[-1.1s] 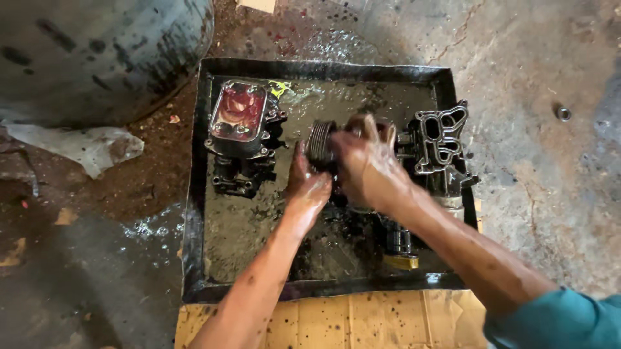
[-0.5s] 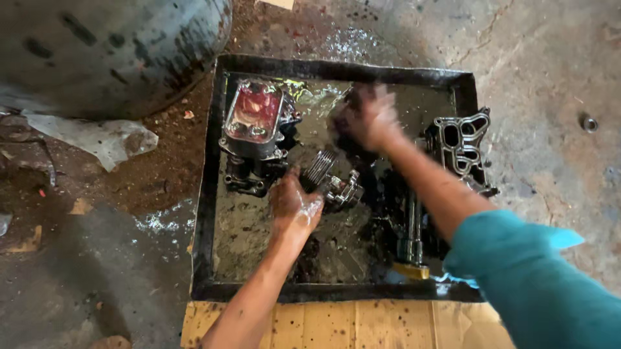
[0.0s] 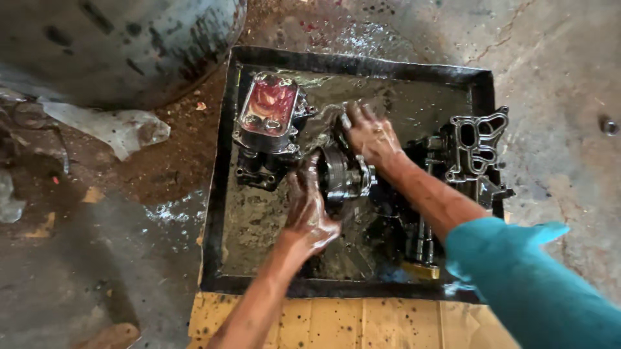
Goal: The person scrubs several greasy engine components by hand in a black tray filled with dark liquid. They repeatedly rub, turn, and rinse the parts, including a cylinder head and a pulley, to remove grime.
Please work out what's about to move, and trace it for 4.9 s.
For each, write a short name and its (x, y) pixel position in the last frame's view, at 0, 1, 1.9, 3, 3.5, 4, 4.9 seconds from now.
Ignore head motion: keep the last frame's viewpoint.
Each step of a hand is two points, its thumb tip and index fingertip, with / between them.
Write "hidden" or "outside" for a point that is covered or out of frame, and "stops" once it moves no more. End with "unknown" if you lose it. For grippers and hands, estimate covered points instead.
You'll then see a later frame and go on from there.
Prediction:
metal water pump with ribbed pulley: (340, 174) (344, 183) (333, 178) (367, 157) (364, 160) (361, 153) (368, 132)
left hand: (352, 213)/(309, 159) (323, 164)/(330, 167) (340, 204)/(325, 143) (347, 186)/(372, 141) (368, 191)/(356, 144) (355, 165)/(362, 130) (352, 141)/(359, 92)
right hand: (356, 141)/(342, 121) (386, 117)/(394, 112) (362, 150)/(356, 128) (396, 159)/(387, 147) (388, 199)/(375, 169) (373, 204)/(369, 200) (386, 163)/(384, 135)

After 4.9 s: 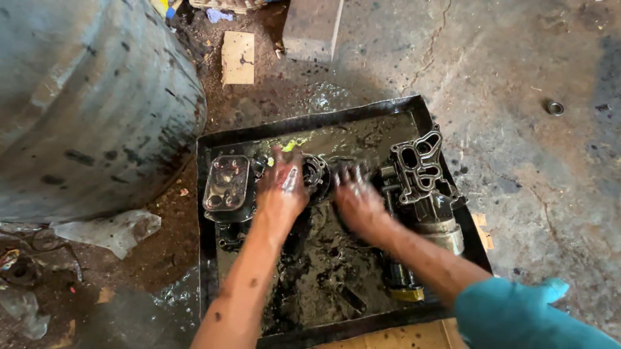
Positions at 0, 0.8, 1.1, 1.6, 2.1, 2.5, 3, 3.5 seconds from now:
metal water pump with ribbed pulley: (310, 176) (311, 181) (311, 189) (307, 200) (302, 202) (320, 207) (310, 231) (298, 225)
left hand: (298, 188)/(293, 146) (318, 176)/(304, 163) (301, 165)/(294, 168) (294, 182)/(286, 176) (322, 220)/(280, 185) (311, 196)/(305, 185) (282, 216)/(303, 209) (274, 222)/(290, 211)
right hand: (345, 194)/(336, 170) (335, 225)/(321, 195) (341, 228)/(339, 205) (348, 234)/(343, 226) (314, 185)/(308, 186) (281, 170)/(299, 189) (332, 162)/(315, 136) (327, 211)/(318, 192)

